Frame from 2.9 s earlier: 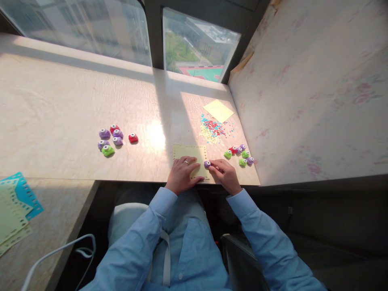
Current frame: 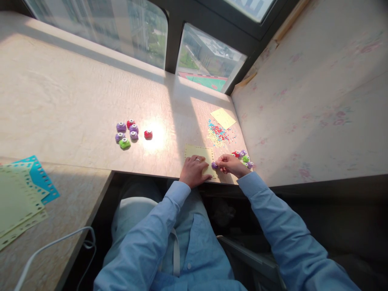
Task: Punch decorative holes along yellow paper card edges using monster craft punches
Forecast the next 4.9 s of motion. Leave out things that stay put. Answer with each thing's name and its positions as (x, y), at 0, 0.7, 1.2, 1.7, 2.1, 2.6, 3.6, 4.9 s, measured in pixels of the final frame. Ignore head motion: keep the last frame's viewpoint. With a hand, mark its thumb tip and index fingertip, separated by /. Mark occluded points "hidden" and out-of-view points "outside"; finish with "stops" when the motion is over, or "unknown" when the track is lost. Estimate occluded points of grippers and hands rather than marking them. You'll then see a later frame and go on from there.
purple monster craft punch: (215, 166) (214, 165) (214, 164) (214, 164) (214, 164) (215, 164) (241, 166) hidden
right hand: (213, 164)/(219, 164) (213, 162)/(219, 163) (214, 161)/(215, 164) (213, 161)/(219, 163) (211, 162)/(217, 164) (211, 160)/(218, 162) (238, 166)/(238, 163) (226, 169)/(222, 167)

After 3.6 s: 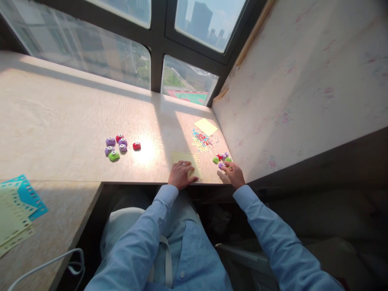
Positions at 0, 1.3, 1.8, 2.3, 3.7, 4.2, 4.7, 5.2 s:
green monster craft punch: (114, 156) (114, 156) (114, 156) (114, 156) (154, 167) (161, 173) stops
left hand: (197, 178)/(194, 172) (195, 178)/(193, 173) (174, 163)/(173, 161) (121, 164)/(117, 159) (152, 170)/(151, 163) (158, 177)/(157, 169) stops
right hand: (222, 167)/(222, 164) (212, 171)/(209, 170) (208, 166)/(208, 159) (208, 170)/(205, 167) (208, 170)/(207, 168) (184, 168)/(180, 167) (162, 165)/(162, 166) (161, 166)/(165, 166)

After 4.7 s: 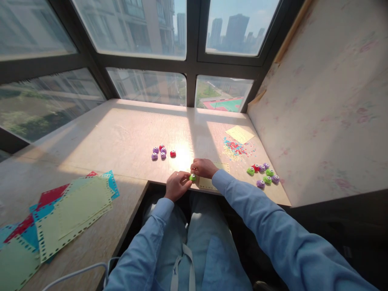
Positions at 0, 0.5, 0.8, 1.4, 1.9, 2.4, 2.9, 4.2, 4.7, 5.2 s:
pale yellow card with punched edges: (212, 179) (212, 179) (212, 179) (212, 179) (212, 179) (212, 179) (216, 175) (217, 171) stops
left hand: (189, 181)/(190, 177) (190, 180)/(189, 176) (190, 180)/(190, 177) (190, 179)/(190, 176) (194, 178)/(193, 172) (198, 177)/(198, 172) stops
right hand: (193, 171)/(192, 172) (192, 171)/(195, 172) (202, 164)/(202, 165) (242, 153)/(240, 154) (238, 185)/(237, 179) (238, 180)/(239, 178) (226, 177)/(231, 180) (228, 173)/(231, 177) stops

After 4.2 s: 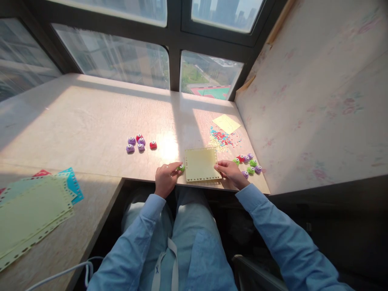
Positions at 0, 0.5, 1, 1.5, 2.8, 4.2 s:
right hand: (213, 166)/(216, 170) (213, 166)/(215, 169) (213, 166)/(215, 169) (213, 166)/(215, 169) (201, 174)/(198, 166) (202, 174)/(199, 167)

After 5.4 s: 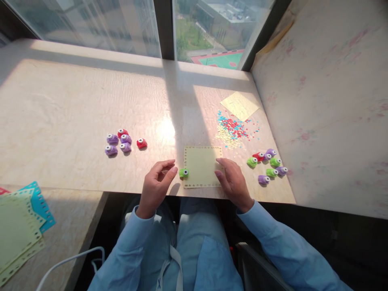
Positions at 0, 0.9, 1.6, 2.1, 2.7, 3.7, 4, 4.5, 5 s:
left hand: (176, 168)/(175, 162) (185, 177)/(184, 171) (185, 177)/(184, 170) (180, 171)/(176, 165) (192, 167)/(174, 176) (189, 167)/(179, 172) (189, 168)/(181, 171) (192, 168)/(181, 172) (188, 161)/(176, 168)
right hand: (217, 173)/(217, 161) (212, 176)/(210, 164) (211, 175)/(209, 164) (222, 170)/(220, 162) (225, 166)/(221, 163) (226, 167)/(221, 163) (225, 167)/(220, 164) stops

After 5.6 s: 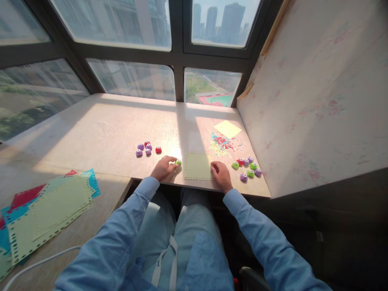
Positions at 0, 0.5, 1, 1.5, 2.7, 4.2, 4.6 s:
green monster craft punch: (178, 163) (187, 165) (207, 171) (215, 171) (218, 169) (214, 171) (213, 169)
left hand: (177, 165)/(178, 162) (190, 168)/(187, 166) (207, 177)/(205, 172) (209, 179)/(211, 180) (212, 179)/(209, 172) stops
right hand: (213, 168)/(210, 166) (214, 170)/(212, 169) (210, 175)/(209, 172) (216, 173)/(217, 169) (220, 170)/(216, 166) (216, 172)/(216, 171) (215, 169)/(214, 169)

